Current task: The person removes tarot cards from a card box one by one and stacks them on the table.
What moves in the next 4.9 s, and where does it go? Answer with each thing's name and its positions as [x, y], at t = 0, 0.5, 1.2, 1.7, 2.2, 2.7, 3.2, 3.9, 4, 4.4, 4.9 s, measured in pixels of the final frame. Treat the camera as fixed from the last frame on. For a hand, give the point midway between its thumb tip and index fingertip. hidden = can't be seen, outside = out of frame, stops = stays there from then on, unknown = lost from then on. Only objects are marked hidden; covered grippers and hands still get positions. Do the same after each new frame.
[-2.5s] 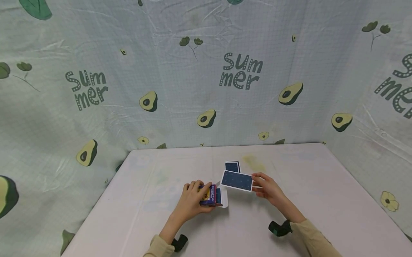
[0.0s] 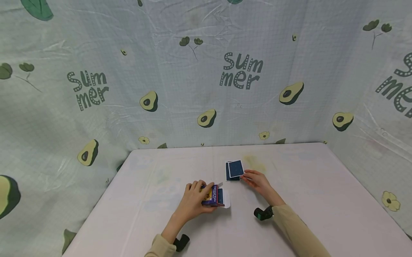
purple tarot card box: [211, 196] [211, 196] [211, 197] [212, 196] [212, 197] [212, 196] [212, 196] [215, 197] [215, 197] [217, 200] [218, 201]
left hand: [213, 196] [213, 196] [213, 196] [213, 196] [214, 196] [214, 196] [214, 195] [217, 197] [217, 197] [217, 200] [219, 201]
right hand: [242, 172] [243, 174] [243, 175] [245, 175] [245, 176] [245, 179] [242, 182] [235, 185] [235, 186] [230, 192] [228, 195]

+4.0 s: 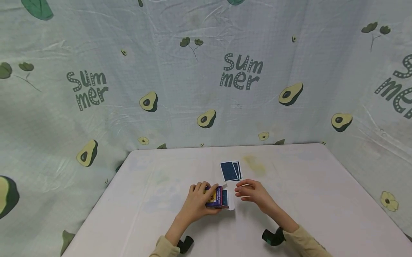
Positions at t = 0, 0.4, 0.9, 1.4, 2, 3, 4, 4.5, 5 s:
blue-backed tarot card: [225, 198] [226, 201] [228, 202] [229, 203] [230, 203] [230, 202] [233, 201] [234, 201] [235, 198]
right hand: [235, 187] [230, 192] [228, 196] [227, 197] [227, 197] [231, 194] [238, 192] [240, 192] [242, 190]

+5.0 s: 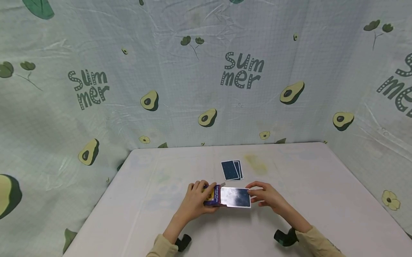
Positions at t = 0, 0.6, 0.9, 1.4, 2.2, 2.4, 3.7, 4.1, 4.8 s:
blue-backed tarot card: [236, 197] [235, 194] [235, 192] [237, 184] [236, 175] [236, 172] [237, 166] [236, 166] [235, 169]
right hand: [243, 189] [246, 187] [247, 186] [250, 180] [247, 176] [246, 175] [244, 171] [242, 171] [240, 174]

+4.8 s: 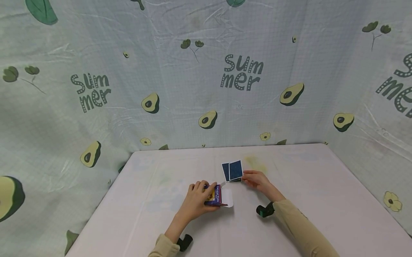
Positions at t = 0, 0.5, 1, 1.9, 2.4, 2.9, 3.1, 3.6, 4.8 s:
right hand: [240, 175] [241, 175] [241, 176] [242, 177] [241, 179] [236, 184] [234, 187] [231, 191] [225, 195]

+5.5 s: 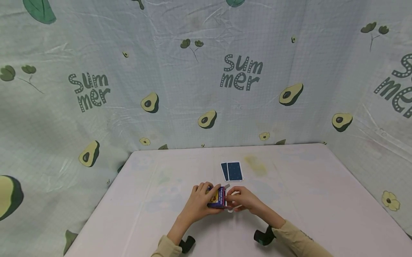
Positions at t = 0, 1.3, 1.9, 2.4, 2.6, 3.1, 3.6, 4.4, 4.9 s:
blue-backed tarot card: hidden [227, 198] [228, 198] [229, 199] [229, 198] [230, 197] [232, 197] stops
right hand: [223, 197] [227, 195] [228, 192] [231, 191] [232, 191] [234, 190] [238, 189] [241, 188] [243, 188]

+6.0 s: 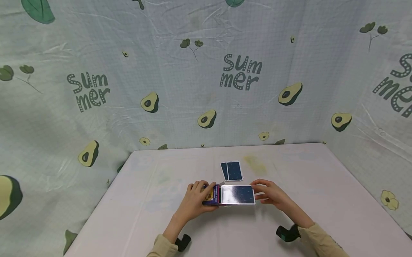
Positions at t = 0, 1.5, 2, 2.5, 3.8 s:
blue-backed tarot card: [238, 194] [242, 184] [243, 179] [242, 169] [236, 168]
right hand: [248, 185] [253, 179] [255, 176] [251, 174] [242, 173]

